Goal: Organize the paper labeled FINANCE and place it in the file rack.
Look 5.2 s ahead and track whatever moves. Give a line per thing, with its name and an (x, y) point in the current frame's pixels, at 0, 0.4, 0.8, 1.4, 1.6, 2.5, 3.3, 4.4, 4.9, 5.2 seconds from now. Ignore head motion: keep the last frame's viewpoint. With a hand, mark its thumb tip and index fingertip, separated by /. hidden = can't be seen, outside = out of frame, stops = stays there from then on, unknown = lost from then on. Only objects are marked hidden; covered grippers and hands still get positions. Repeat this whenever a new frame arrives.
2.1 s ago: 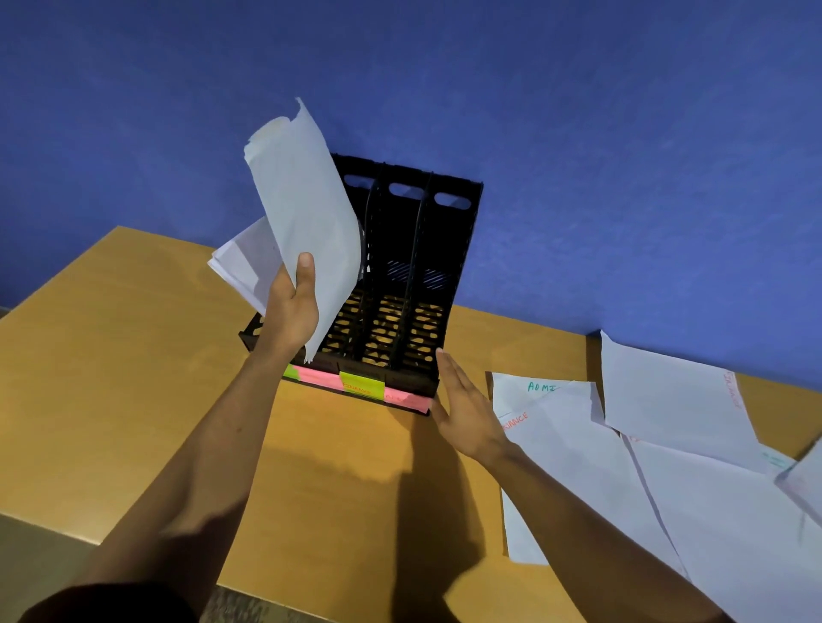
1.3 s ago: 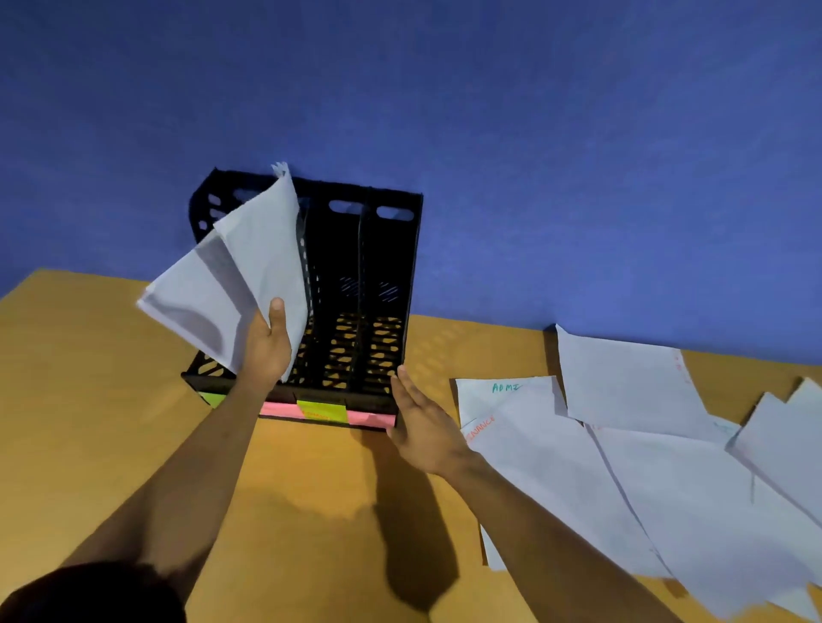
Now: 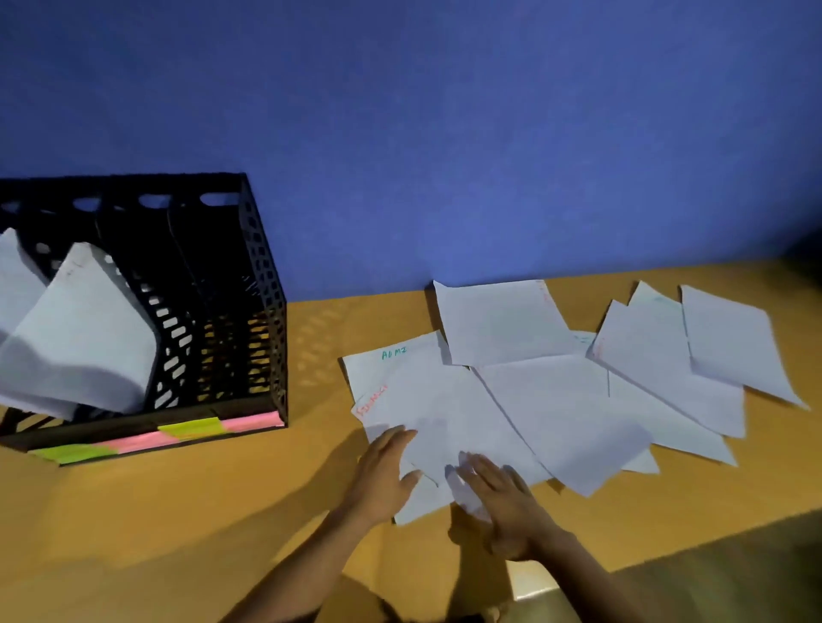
stack of FINANCE papers: (443, 424) (448, 419) (433, 405) (448, 427) (446, 428) (429, 434) (412, 444) (447, 438) (453, 425) (464, 401)
FINANCE sheet: (565, 417) (565, 417) (565, 417) (571, 406) (572, 407) (521, 408) (444, 434) hidden hidden hidden
FINANCE sheet: (501, 321) (501, 321) (501, 321) (501, 321) (501, 321) (501, 321) (501, 321) (435, 410) (442, 415) hidden
left hand: (420, 466)/(413, 426) (423, 459)/(414, 429) (433, 414)/(388, 395) (426, 436)/(395, 381) (422, 438)/(411, 398) (421, 438)/(418, 416) (398, 453)/(404, 431) (397, 425)/(407, 424) (424, 433)/(422, 419) (436, 413)/(415, 372)
right hand: (463, 515)/(458, 457) (505, 490)/(463, 459) (468, 480)/(437, 451) (608, 490)/(572, 441) (601, 483)/(569, 437) (512, 451)/(482, 429) (450, 401)/(446, 389) (521, 441)/(515, 446) (553, 471)/(510, 460) (551, 463)/(530, 404)

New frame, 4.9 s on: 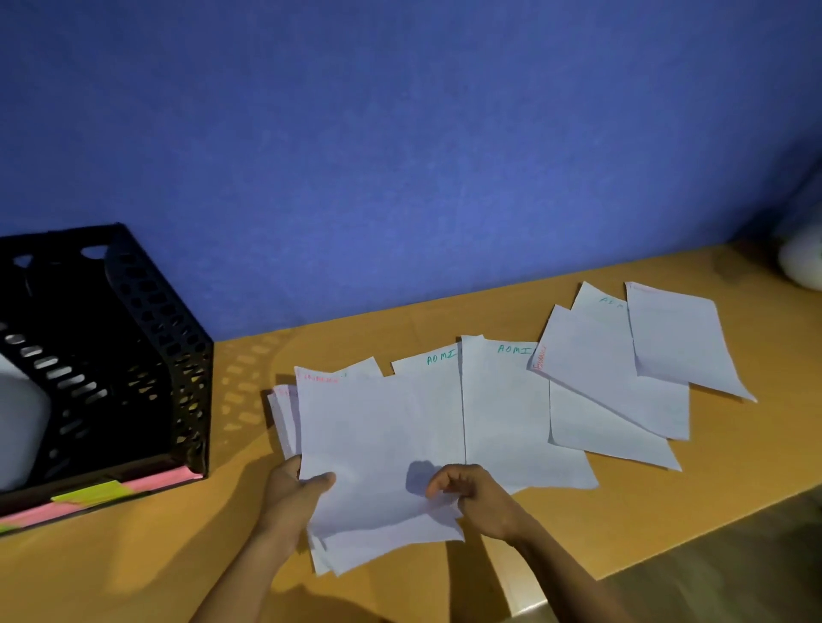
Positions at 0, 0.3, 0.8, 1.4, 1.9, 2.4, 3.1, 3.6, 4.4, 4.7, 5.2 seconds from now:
stack of FINANCE papers: (370, 462) (373, 437) (454, 455) (523, 451) (531, 419) (533, 418) (514, 413) (523, 415) (523, 408) stops
FINANCE sheet: (604, 370) (604, 370) (604, 370) (604, 370) (604, 370) (600, 366) (567, 378) (547, 390) (512, 406) (515, 406) hidden
FINANCE sheet: (681, 337) (681, 337) (681, 337) (681, 337) (681, 337) (681, 337) (681, 337) (681, 337) (682, 341) (656, 341) (527, 382)
left hand: (335, 476)/(335, 459) (339, 455)/(316, 413) (415, 449)/(381, 383) (497, 437)/(487, 410) (505, 416)/(485, 389) (504, 415)/(475, 362) (501, 399)/(506, 389) (500, 411)/(501, 405) (485, 405)/(472, 381) (481, 408)/(478, 379) (475, 402)/(487, 395)
right hand: (476, 501)/(431, 494) (462, 498)/(447, 433) (493, 434)/(482, 418) (555, 424)/(556, 418) (679, 427)/(698, 430) (653, 423)/(653, 412) (577, 440)/(572, 426) (593, 422)/(574, 420) (655, 396)/(655, 372) (636, 382)/(634, 360) (535, 455)/(519, 435)

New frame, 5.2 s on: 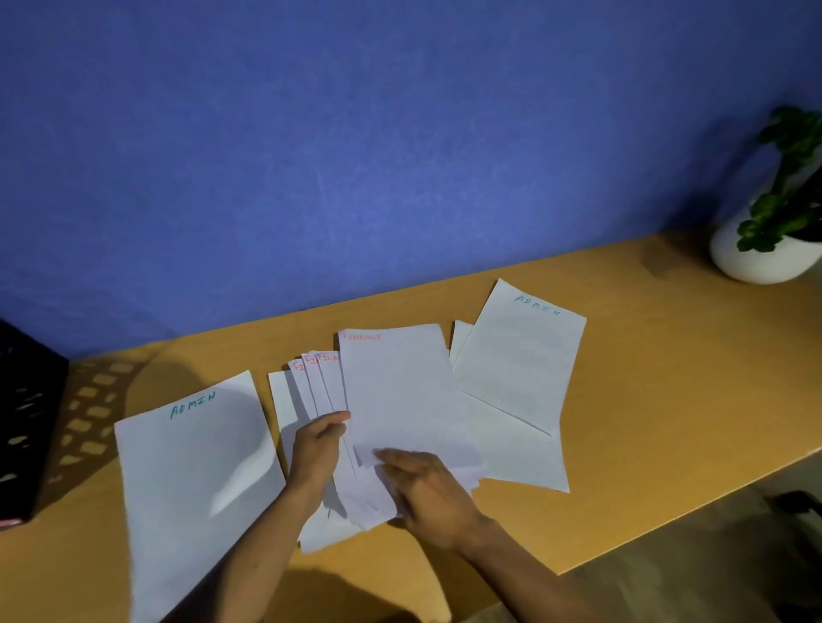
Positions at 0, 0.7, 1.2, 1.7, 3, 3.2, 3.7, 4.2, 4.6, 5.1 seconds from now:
stack of FINANCE papers: (385, 430) (347, 449) (244, 513) (129, 491) outside outside outside outside outside outside
left hand: (341, 423)/(352, 416) (289, 454)/(245, 398) (173, 521)/(165, 462) (44, 550)/(24, 503) outside outside outside outside outside outside
right hand: (389, 486)/(378, 462) (403, 435)/(423, 421) (260, 498)/(268, 457) (140, 492)/(164, 448) outside outside outside outside outside outside

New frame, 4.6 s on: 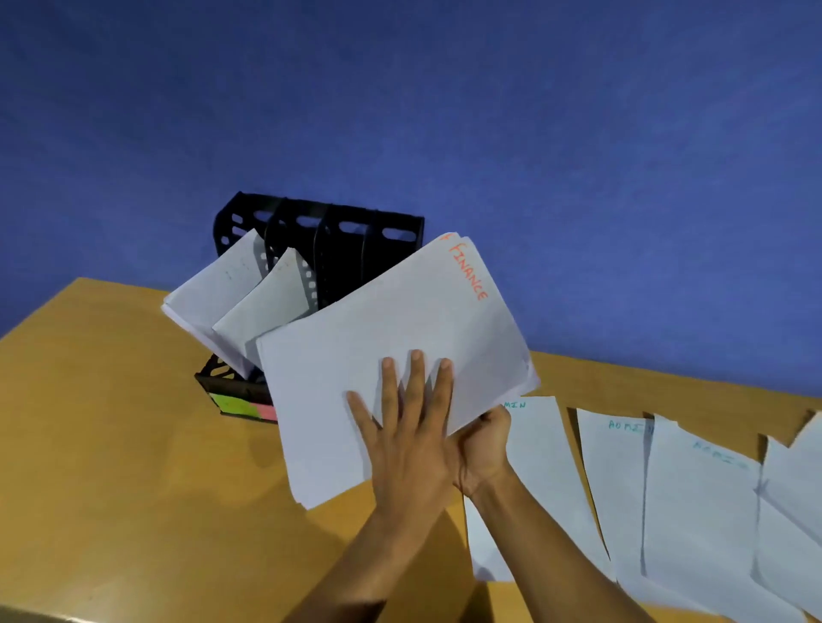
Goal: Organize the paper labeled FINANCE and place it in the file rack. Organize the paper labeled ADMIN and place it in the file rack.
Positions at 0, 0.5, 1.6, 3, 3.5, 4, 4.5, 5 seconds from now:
stack of FINANCE papers: (392, 366) (401, 344) (323, 276) (307, 325) stops
stack of ADMIN papers: (533, 486) (533, 486) (533, 486) (533, 486) (531, 485) (550, 479) (562, 476) (579, 490)
ADMIN sheet: (614, 486) (614, 486) (614, 486) (614, 486) (614, 486) (614, 486) (618, 482) (589, 491)
left hand: (442, 418)/(440, 370) (399, 397)/(400, 333) (327, 299)/(324, 296) (486, 506)/(471, 483) (488, 519)/(461, 491) (508, 491)/(498, 473) (513, 499)/(496, 446) (524, 506)/(538, 484)
right hand: (460, 389)/(433, 360) (427, 371)/(398, 367) (385, 434)/(380, 383) (583, 539)/(600, 520) (577, 558)/(589, 518) (607, 577)/(611, 529) (647, 585)/(629, 550) (559, 529)/(541, 520)

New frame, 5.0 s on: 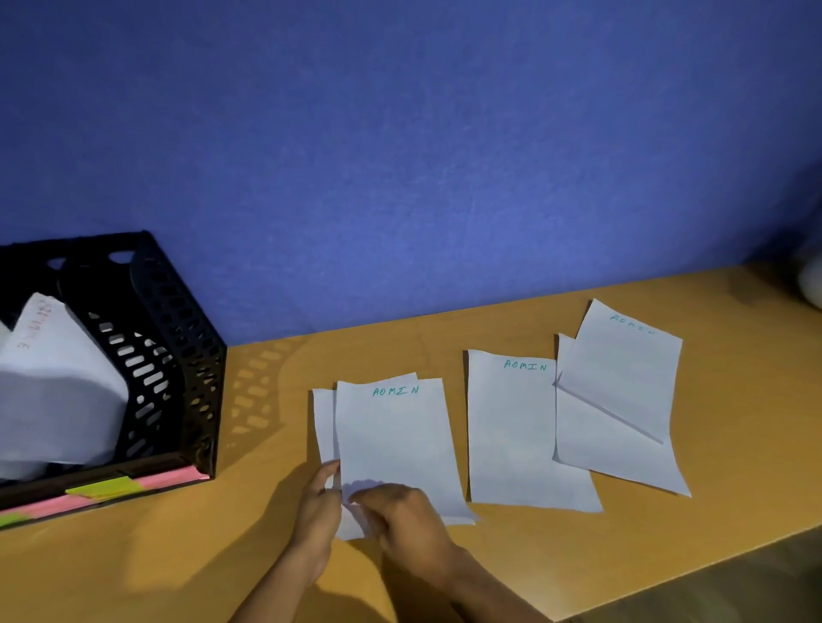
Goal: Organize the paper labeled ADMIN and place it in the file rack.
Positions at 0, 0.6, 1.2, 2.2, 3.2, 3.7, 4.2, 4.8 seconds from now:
stack of ADMIN papers: (379, 456) (391, 457) (406, 451) (468, 436) (490, 425) stops
ADMIN sheet: (519, 430) (519, 430) (488, 424) (467, 439) hidden hidden hidden hidden
ADMIN sheet: (610, 437) (610, 437) (610, 437) (611, 436) (490, 429) (476, 439) (475, 437) hidden
ADMIN sheet: (622, 369) (622, 369) (622, 369) (622, 369) (622, 369) (607, 371) (593, 362) (482, 429)
left hand: (343, 489)/(350, 463) (347, 489)/(344, 450) (365, 481)/(380, 454) (428, 457)/(411, 405) (442, 439)/(434, 428) (433, 448)/(431, 423) (433, 453)/(440, 433) (448, 445)/(434, 428)
right hand: (353, 506)/(339, 503) (443, 496)/(448, 460) (478, 473)/(455, 449) (585, 475)/(583, 440) (451, 470)/(440, 462) (591, 431)/(600, 410) (599, 426)/(578, 399) (537, 499)/(510, 479)

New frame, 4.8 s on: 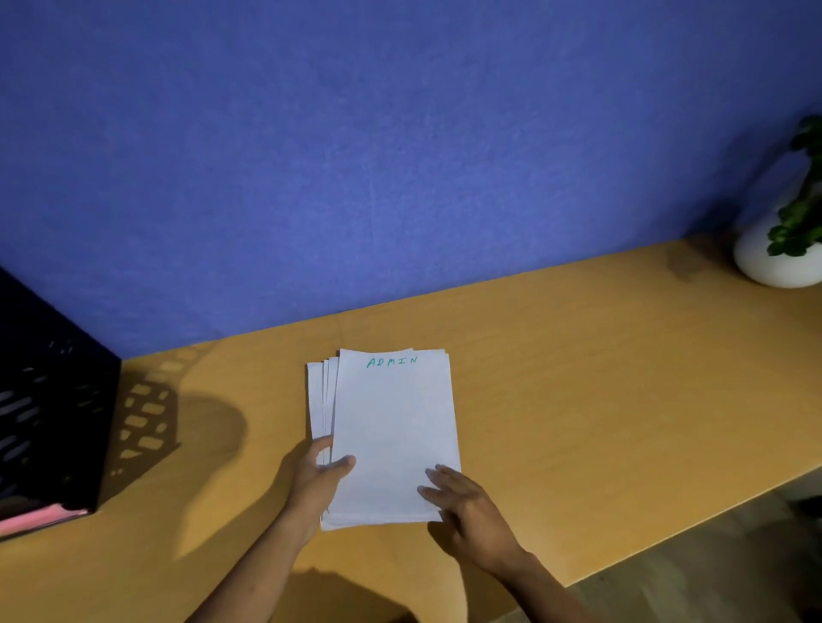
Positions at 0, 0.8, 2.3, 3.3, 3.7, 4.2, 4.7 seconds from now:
stack of ADMIN papers: (389, 437) (344, 475) (110, 417) outside outside outside outside
left hand: (354, 456)/(340, 438) (295, 501)/(291, 445) (41, 458)/outside outside outside outside outside
right hand: (448, 507)/(421, 486) (377, 465)/(374, 434) (166, 435)/(156, 431) outside (8, 552)/outside (18, 555)/outside (26, 564)/outside

